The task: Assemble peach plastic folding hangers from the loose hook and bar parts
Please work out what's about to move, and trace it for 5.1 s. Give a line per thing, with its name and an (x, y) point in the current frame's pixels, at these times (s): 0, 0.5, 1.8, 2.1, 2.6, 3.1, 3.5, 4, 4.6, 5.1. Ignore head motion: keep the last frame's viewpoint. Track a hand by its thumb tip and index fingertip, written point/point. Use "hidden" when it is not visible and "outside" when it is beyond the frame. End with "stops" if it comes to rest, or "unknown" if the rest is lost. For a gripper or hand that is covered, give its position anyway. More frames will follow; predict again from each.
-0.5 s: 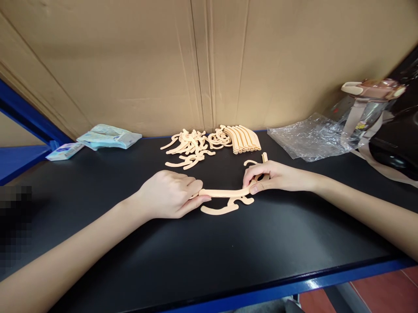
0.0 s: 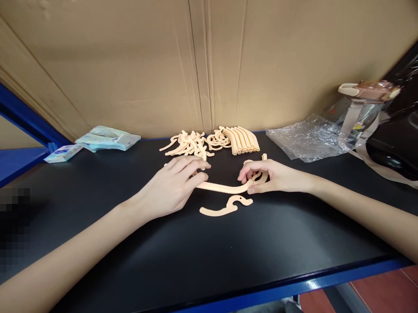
peach folding hanger body with hook: (244, 187) (241, 186) (238, 185) (237, 185) (232, 188) (219, 190) (204, 196) (196, 200) (210, 182) (196, 186)
peach notched hanger end piece: hidden (219, 178) hidden hidden hidden hidden (199, 166) hidden hidden (210, 173)
peach notched hanger end piece: (227, 208) (227, 208) (227, 208) (227, 208) (227, 208) (229, 207) (259, 194) (259, 188) (245, 182) (245, 187)
left hand: (189, 181)/(203, 182) (191, 183)/(208, 189) (201, 189)/(216, 186) (193, 186)/(213, 187) (199, 183)/(210, 177) (190, 180)/(207, 178) (191, 180)/(199, 181) (199, 181)/(208, 176) (225, 200)/(225, 194) (221, 208)/(225, 211)
right hand: (246, 193)/(241, 184) (244, 193)/(235, 166) (240, 187)/(235, 174) (241, 172)/(247, 175) (238, 191)/(234, 188) (239, 204)/(237, 199) (247, 181)/(249, 194) (243, 191)/(249, 182) (246, 185)/(249, 187) (245, 192)/(252, 194)

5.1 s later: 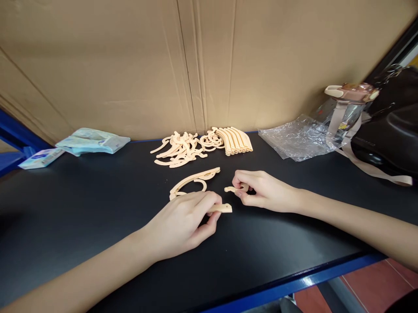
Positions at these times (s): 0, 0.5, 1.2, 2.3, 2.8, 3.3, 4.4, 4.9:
peach folding hanger body with hook: (188, 190) (185, 191) (183, 190) (174, 190) (176, 189) stops
peach notched hanger end piece: (202, 176) (200, 176) (197, 177) (179, 168) (180, 168) stops
peach notched hanger end piece: (238, 189) (232, 202) (234, 228) (231, 195) (233, 204) (235, 208) (236, 210) (236, 212)
left hand: (214, 212)/(218, 215) (218, 212)/(216, 214) (215, 201)/(210, 205) (215, 208)/(213, 208) (218, 211)/(213, 212) (220, 213)/(215, 215) (222, 211)/(217, 213) (223, 216)/(218, 216)
right hand: (238, 194)/(245, 195) (237, 202)/(243, 211) (236, 238)/(242, 240) (232, 199)/(244, 208) (234, 208)/(243, 214) (235, 215)/(243, 212) (234, 216)/(242, 214) (236, 218)/(246, 215)

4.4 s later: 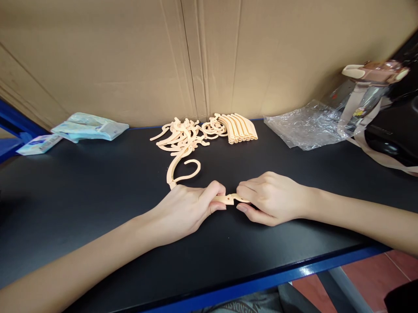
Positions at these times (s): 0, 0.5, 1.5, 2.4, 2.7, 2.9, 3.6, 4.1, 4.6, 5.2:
peach folding hanger body with hook: (178, 178) (180, 178) (181, 175) (214, 195) (214, 194) (214, 192) (225, 184) (227, 184) (227, 182) (220, 182)
peach notched hanger end piece: (182, 156) (183, 156) (183, 161) hidden hidden hidden hidden (210, 178) (209, 182) (202, 187)
peach notched hanger end piece: (238, 198) (239, 201) (246, 187) (240, 160) (233, 166) (234, 173) (239, 158) (226, 161) (218, 165) (207, 172)
left hand: (225, 200)/(219, 201) (226, 204)/(220, 204) (222, 202)/(223, 194) (187, 188)/(221, 180) (189, 187)/(219, 178) (189, 184)/(218, 175) (189, 180)/(217, 169) (203, 183)/(212, 173) (210, 189)/(213, 180) (215, 200)/(212, 164)
right hand: (237, 205)/(245, 203) (239, 207)/(249, 204) (242, 190)/(247, 193) (251, 163)/(245, 166) (242, 189)/(236, 172) (248, 187)/(233, 174) (249, 164)/(235, 166) (241, 169)/(234, 166) (239, 180)/(235, 175) (236, 199)/(228, 174)

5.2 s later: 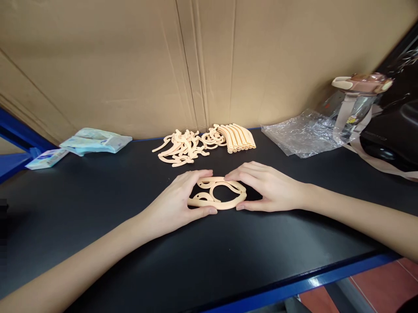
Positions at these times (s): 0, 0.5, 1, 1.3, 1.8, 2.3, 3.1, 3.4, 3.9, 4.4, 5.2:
peach folding hanger body with hook: (221, 192) (226, 191) (229, 191) (229, 191) (223, 193) (224, 193) (210, 192) (195, 194) (161, 182) (162, 179) (173, 180)
peach notched hanger end piece: (203, 197) (206, 198) (208, 198) (208, 198) (206, 200) (200, 199) (190, 197) (174, 201) (143, 188) (144, 184) hidden
peach notched hanger end piece: (207, 183) hidden hidden hidden (210, 185) hidden hidden (179, 188) (147, 177) (149, 173) hidden
left hand: (216, 210)/(212, 174) (215, 206)/(220, 179) (216, 206)/(221, 177) (217, 208)/(221, 177) (215, 204)/(218, 180) (200, 195)/(208, 203) (205, 208)/(212, 181) (193, 213)/(199, 181) (157, 193)/(166, 172) (158, 189)/(167, 169) (181, 169)/(179, 166)
right hand: (237, 209)/(228, 184) (234, 188)/(226, 175) (234, 185)/(227, 174) (235, 184)/(227, 174) (235, 193)/(228, 178) (234, 210)/(224, 197) (236, 203)/(229, 194) stops

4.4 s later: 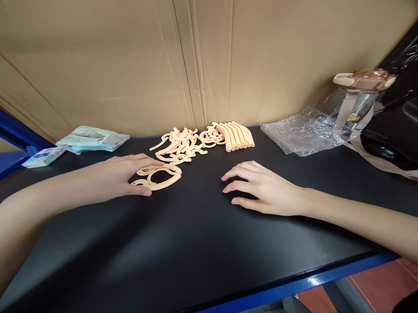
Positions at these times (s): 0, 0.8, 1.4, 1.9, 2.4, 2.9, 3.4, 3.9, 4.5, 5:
peach folding hanger body with hook: (157, 177) (167, 179) stops
peach notched hanger end piece: hidden hidden hidden hidden (176, 160) (179, 161) (194, 161) (225, 193) stops
peach notched hanger end piece: hidden hidden hidden hidden hidden hidden hidden hidden (191, 155) (217, 177)
left hand: (155, 188)/(164, 168) (178, 167)/(176, 164) (180, 172)/(178, 170) (178, 171)/(177, 172) (178, 165)/(176, 163) (181, 168)/(182, 167) (188, 172)/(191, 165) (191, 179)/(192, 174) (186, 169)/(184, 169) (208, 190)/(212, 187)
right hand: (234, 201)/(226, 194) (233, 201)/(226, 195) (233, 201)/(225, 195) (233, 201)/(225, 195) (233, 201)/(225, 196) (233, 202)/(225, 195) (232, 201)/(225, 195) (236, 184)/(235, 188) (233, 188)/(230, 189) (235, 177)/(232, 178)

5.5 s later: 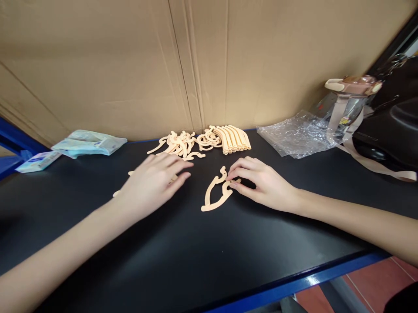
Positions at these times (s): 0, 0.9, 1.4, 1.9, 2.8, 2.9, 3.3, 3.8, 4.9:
peach folding hanger body with hook: (166, 183) (166, 183) (166, 183) (166, 183) (158, 178) (159, 177) stops
peach notched hanger end piece: (135, 187) (135, 187) (135, 187) (135, 187) (142, 183) (143, 182) hidden hidden hidden
peach notched hanger end piece: (193, 156) (165, 126) (162, 145) (163, 146) hidden hidden hidden hidden hidden
peach plastic hanger hook: hidden hidden hidden hidden hidden hidden (202, 139) (203, 137) (206, 128)
left hand: (189, 176)/(192, 169) (158, 133)/(154, 131) (162, 147)/(154, 144) (160, 142)/(158, 138) (145, 186)/(155, 170) (145, 185)/(154, 170) (153, 180)/(161, 160) (199, 144)/(203, 139) (203, 140)/(205, 142)
right hand: (231, 184)/(228, 184) (232, 185)/(227, 186) (231, 186)/(227, 188) (231, 188)/(228, 189) (231, 197)/(220, 181) (230, 195)/(220, 179) (229, 191)/(225, 185) stops

